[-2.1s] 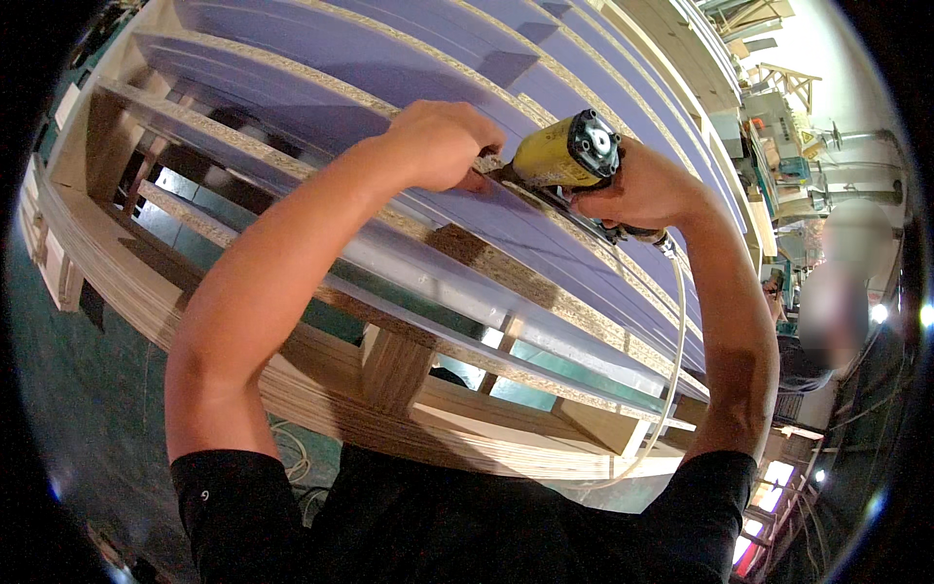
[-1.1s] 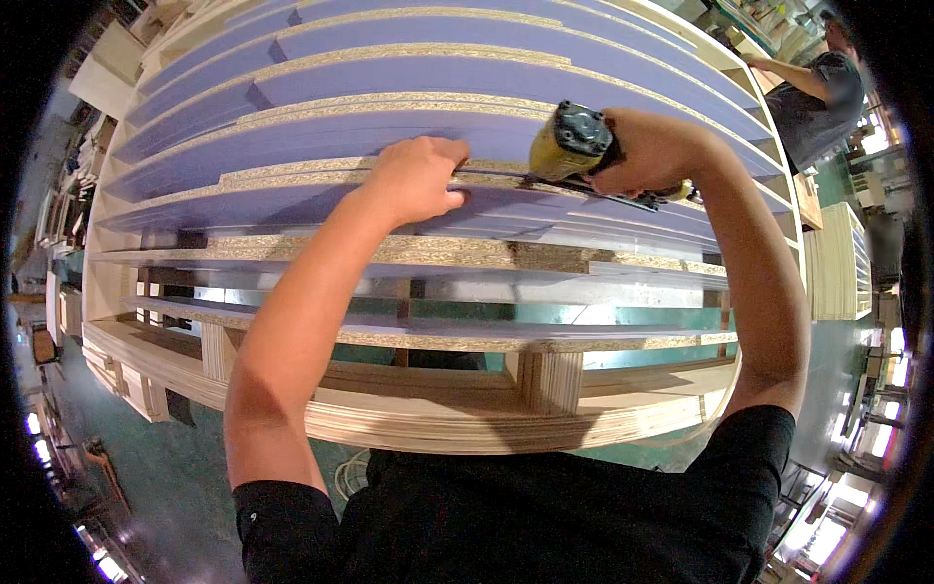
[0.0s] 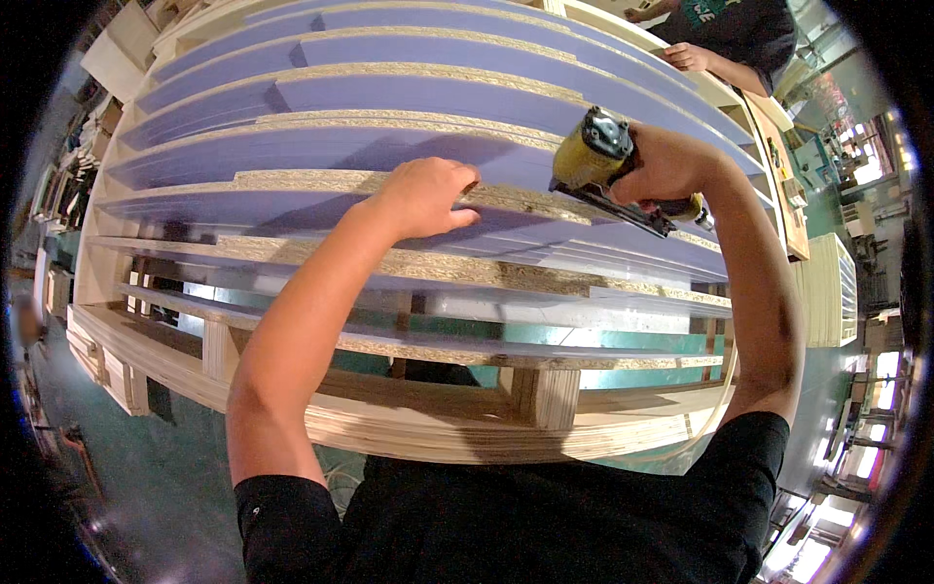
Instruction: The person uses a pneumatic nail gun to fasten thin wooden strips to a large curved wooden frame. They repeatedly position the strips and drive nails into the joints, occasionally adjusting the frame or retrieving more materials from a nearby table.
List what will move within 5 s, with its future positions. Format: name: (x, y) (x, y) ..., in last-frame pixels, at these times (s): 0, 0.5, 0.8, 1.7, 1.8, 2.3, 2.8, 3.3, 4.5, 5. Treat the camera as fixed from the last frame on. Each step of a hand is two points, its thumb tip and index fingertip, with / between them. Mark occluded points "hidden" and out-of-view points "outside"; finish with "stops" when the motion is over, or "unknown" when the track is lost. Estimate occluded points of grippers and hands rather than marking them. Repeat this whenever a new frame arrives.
yellow and black pneumatic nail gun: (610, 168) (386, 63) (305, 79) (355, 79) (422, 80) (602, 125) (580, 120) (597, 125) (609, 125) (766, 486)
left hand: (469, 216)/(466, 185) (284, 142)/(283, 111) (299, 138)/(300, 113) (297, 140)/(296, 115) (292, 142)/(288, 117) (487, 158)/(483, 131) (479, 153)/(480, 125) (489, 159)/(484, 126) (501, 158)/(488, 128) (479, 144)/(479, 109)
right hand: (615, 198)/(606, 180) (397, 87)/(397, 77) (312, 100)/(316, 92) (368, 101)/(373, 95) (433, 102)/(437, 96) (612, 153)/(607, 140) (595, 145)/(588, 136) (614, 153)/(608, 139) (624, 152)/(615, 134) (771, 497)/(762, 470)

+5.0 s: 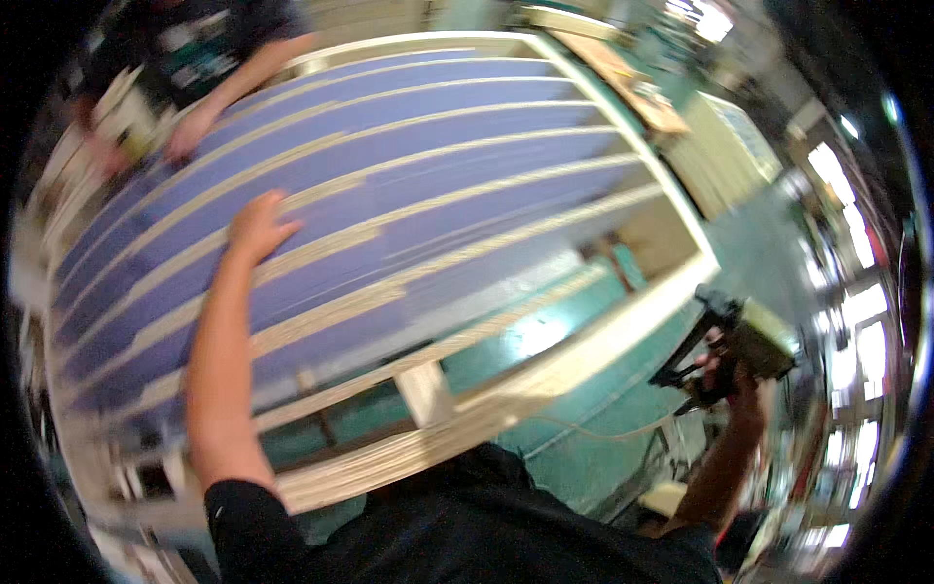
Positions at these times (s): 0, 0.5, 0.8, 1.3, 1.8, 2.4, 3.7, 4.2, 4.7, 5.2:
yellow and black pneumatic nail gun: (733, 347) (571, 535) (581, 573) (656, 562) (659, 564) (665, 550) hidden hidden hidden hidden
left hand: (295, 221)/(283, 193) (403, 307)/(412, 269) (621, 449)/(624, 441) (664, 507)/(661, 506) (677, 467)/(671, 468) (720, 530)/(701, 543) (682, 398)/(674, 395) (697, 286)/(691, 290) (679, 170)/(679, 170) (647, 112)/(645, 111)
right hand: (744, 354)/(718, 335) (598, 526)/(590, 530) (611, 569)/(606, 570) (696, 564)/(691, 555) (703, 559)/(698, 549) (695, 565)/(685, 559) (709, 488)/(701, 489) (736, 374)/(735, 374) (730, 262)/(728, 264) (712, 291)/(710, 295)

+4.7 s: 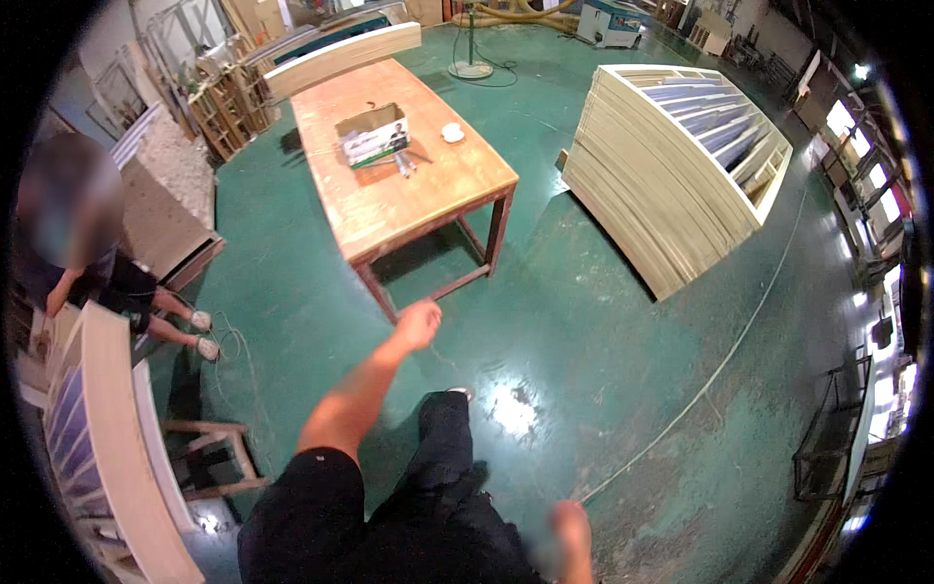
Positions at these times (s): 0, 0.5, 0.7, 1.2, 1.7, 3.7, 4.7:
silver strip of nails: hidden hidden (445, 177) (476, 544) outside hidden hidden
left hand: (434, 320)/(437, 317) (413, 170)/(413, 168) (444, 172)/(445, 169) (499, 549)/(496, 553) outside unknown
right hand: (563, 509)/(557, 512) (478, 564)/(476, 566) (460, 544)/(455, 546) (400, 560)/(396, 556) outside unknown

